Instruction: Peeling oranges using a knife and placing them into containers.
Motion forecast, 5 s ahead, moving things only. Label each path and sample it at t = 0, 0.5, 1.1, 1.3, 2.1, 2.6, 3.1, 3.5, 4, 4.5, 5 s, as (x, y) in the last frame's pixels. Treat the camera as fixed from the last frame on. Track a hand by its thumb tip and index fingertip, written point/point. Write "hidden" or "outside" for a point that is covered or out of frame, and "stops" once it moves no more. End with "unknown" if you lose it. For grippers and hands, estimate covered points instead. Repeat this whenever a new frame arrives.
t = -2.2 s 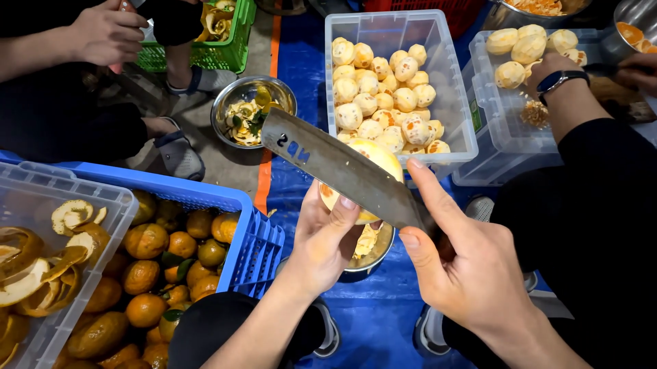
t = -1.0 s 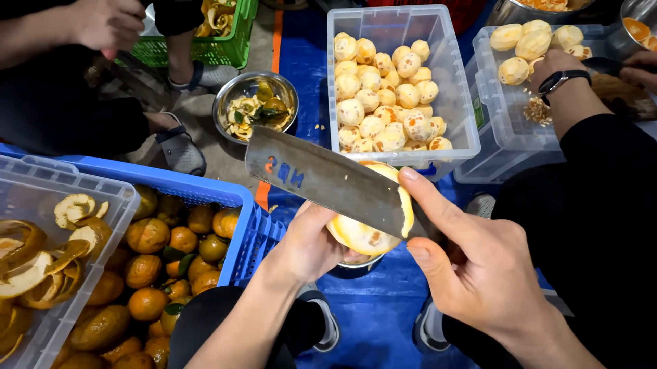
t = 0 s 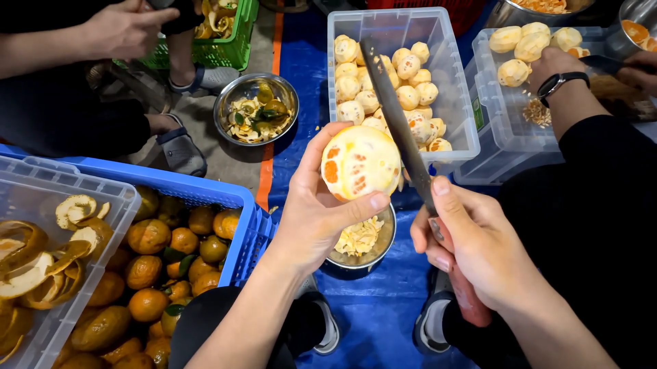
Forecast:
knife with red handle: (416, 169) (433, 168) (442, 156) (437, 160) (377, 191) (376, 187) (389, 173) (414, 155) (383, 180) stops
peeled pale orange: (360, 165) (372, 168) (378, 188) (385, 186) (358, 158) (364, 172) (357, 182) (352, 165) (353, 166) (360, 171) (362, 187)
left hand: (384, 203)/(349, 128) (389, 208)/(356, 141) (398, 222)/(360, 166) (398, 220)/(374, 168) (350, 172)/(352, 159) (370, 192)/(375, 187) (365, 181)/(370, 176) (347, 164)/(338, 155) (350, 165)/(337, 161) (360, 178)/(342, 166) (368, 187)/(359, 166)
right hand: (438, 178)/(420, 243) (451, 174)/(431, 212) (430, 188)/(406, 161) (421, 195)/(417, 208) (402, 226)/(415, 160) (403, 224)/(415, 159) (421, 217)/(424, 158) (435, 190)/(419, 162) (409, 221)/(417, 160) stops

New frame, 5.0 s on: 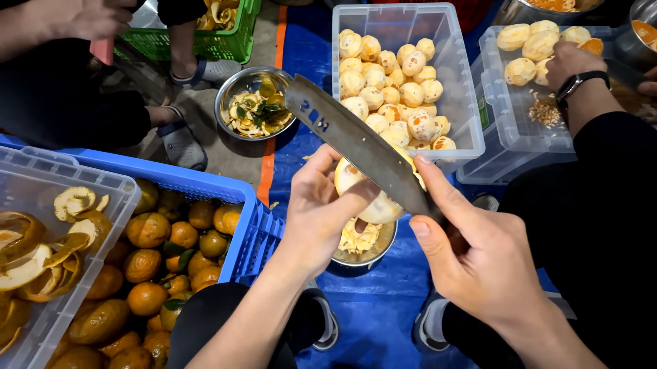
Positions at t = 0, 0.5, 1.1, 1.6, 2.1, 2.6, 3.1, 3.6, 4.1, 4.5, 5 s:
knife with red handle: (391, 176) (388, 184) (386, 188) (384, 202) (406, 172) (390, 176) (386, 178) (387, 188) (387, 208) (405, 181) (384, 183)
peeled pale orange: (372, 184) (364, 188) (375, 194) (379, 209) (378, 182) (364, 168) (358, 172) (369, 195) (377, 218) (376, 188) (362, 161)
left hand: (378, 185)/(368, 163) (362, 190)/(367, 170) (381, 195)/(388, 182) (376, 222)/(386, 188) (380, 180)/(373, 157) (363, 164)/(363, 150) (359, 173)/(358, 151) (381, 198)/(386, 170) (385, 228)/(394, 175) (388, 204)/(375, 159) (357, 170)/(363, 150)
right hand: (419, 223)/(425, 162) (429, 230)/(422, 169) (427, 233)/(424, 167) (429, 242)/(421, 177) (439, 210)/(424, 159) (424, 218)/(425, 160) (426, 224)/(427, 165) (433, 232)/(424, 173) (439, 242)/(417, 178) (441, 215)/(418, 163) (424, 225)/(422, 163)

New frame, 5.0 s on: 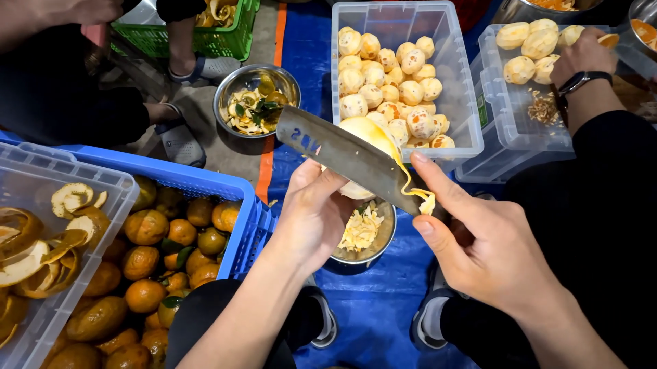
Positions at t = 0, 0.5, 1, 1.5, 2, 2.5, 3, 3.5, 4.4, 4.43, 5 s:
knife with red handle: (384, 179) (377, 180) (379, 184) (392, 188) (412, 167) (407, 170) (411, 170) (419, 178) (424, 171) (428, 167) (426, 152)
peeled pale orange: (361, 158) (369, 169) (365, 171) (380, 204) (378, 179) (381, 194) (369, 181) (367, 181) (386, 198) (383, 195) (373, 180)
left hand: (356, 166)/(363, 147) (371, 182)/(379, 168) (370, 194)/(371, 173) (399, 229)/(402, 189) (392, 198)/(395, 158) (394, 220)/(396, 184) (371, 206)/(383, 164) (373, 203)/(384, 162) (393, 229)/(404, 176) (390, 226)/(399, 174) (396, 212)/(374, 148)
right hand: (424, 221)/(422, 160) (419, 225)/(420, 165) (425, 231)/(420, 169) (436, 233)/(430, 168) (446, 214)/(426, 160) (443, 226)/(439, 169) (428, 183)/(407, 203) (453, 218)/(451, 138) (454, 219)/(442, 154) (454, 214)/(444, 152) (451, 183)/(417, 158)

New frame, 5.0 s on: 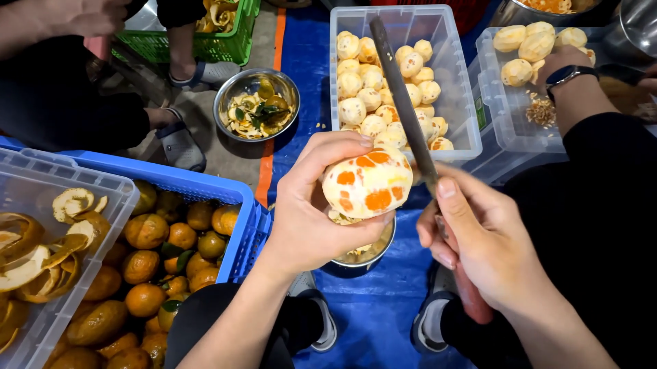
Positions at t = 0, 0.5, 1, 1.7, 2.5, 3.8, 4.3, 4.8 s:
knife with red handle: (421, 154) (450, 166) (435, 166) (440, 167) (509, 132) (502, 109) (498, 181) (495, 238)
peeled pale orange: (368, 181) (356, 165) (354, 164) (354, 165) (363, 182) hidden hidden hidden
orange with greenish rind: hidden hidden hidden hidden hidden hidden outside (137, 360)
left hand: (391, 213)/(368, 150) (364, 148)/(369, 161) (362, 146)/(365, 159) (357, 145)/(366, 160) (372, 170)/(368, 178) (149, 242)/(146, 253) (183, 338)/(152, 314) (155, 359)/(137, 332)
right hand: (445, 184)/(412, 160) (467, 154)/(415, 177) (448, 169)/(429, 151) (456, 157)/(409, 178) (527, 127)/(465, 142) (507, 133)/(483, 127) unknown

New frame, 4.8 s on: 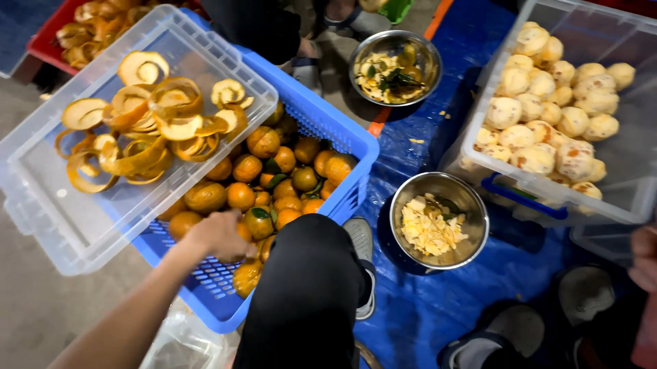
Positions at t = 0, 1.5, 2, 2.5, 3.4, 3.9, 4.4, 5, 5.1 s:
knife with red handle: (649, 323) (599, 202) (656, 203) (655, 206) (573, 204) (577, 206) (575, 205) (574, 205) (576, 200)
orange with greenish rind: (234, 242) (595, 166) (620, 198) (608, 195) (572, 153) (594, 153) (595, 163) (591, 164) (593, 181)
left hand: (246, 249)/(237, 220) (567, 165)/(548, 128) (595, 223)/(575, 159) (581, 220)/(565, 155) (552, 161)/(522, 124) (568, 167)/(536, 120) (571, 178)/(537, 132) (553, 162)/(540, 138) (561, 179)/(551, 158)
right hand: outside (630, 234)/(629, 181) (614, 203)/(591, 232) (608, 208)/(567, 199) (596, 243)/(597, 182) (598, 247)/(605, 185) (588, 246)/(598, 184) (581, 243)/(615, 179) (586, 242)/(619, 179)

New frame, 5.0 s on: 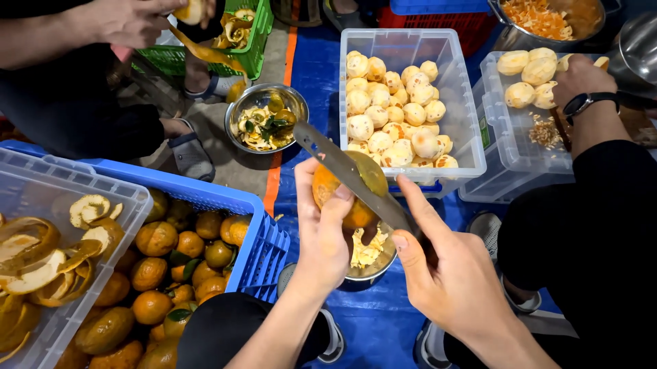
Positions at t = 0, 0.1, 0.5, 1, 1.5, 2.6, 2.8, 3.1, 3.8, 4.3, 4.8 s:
knife with red handle: (386, 207) (385, 203) (373, 194) (408, 185) (389, 210) (402, 193) (396, 208) (402, 200) (409, 186) (398, 193) (404, 174)
orange with greenish rind: (349, 191) (357, 202) (363, 218) (366, 190) (350, 204) (356, 195) (348, 195) (363, 206) (367, 191) (366, 199) (381, 217)
left hand: (346, 187)/(337, 170) (359, 197)/(352, 181) (342, 182)/(376, 205) (400, 215)/(352, 160) (384, 221)/(359, 178) (390, 209)/(343, 177) (378, 207)/(340, 180) (381, 217)/(361, 190) (400, 213)/(360, 168) (395, 211)/(356, 180) (395, 239)/(391, 186)
right hand: (398, 236)/(404, 175) (401, 234)/(405, 174) (406, 234)/(402, 177) (426, 208)/(409, 178) (409, 240)/(410, 183) (419, 222)/(404, 180) (412, 230)/(403, 182) (418, 227)/(408, 179) (428, 213)/(415, 198) (413, 220)/(406, 175) (431, 217)/(425, 172)

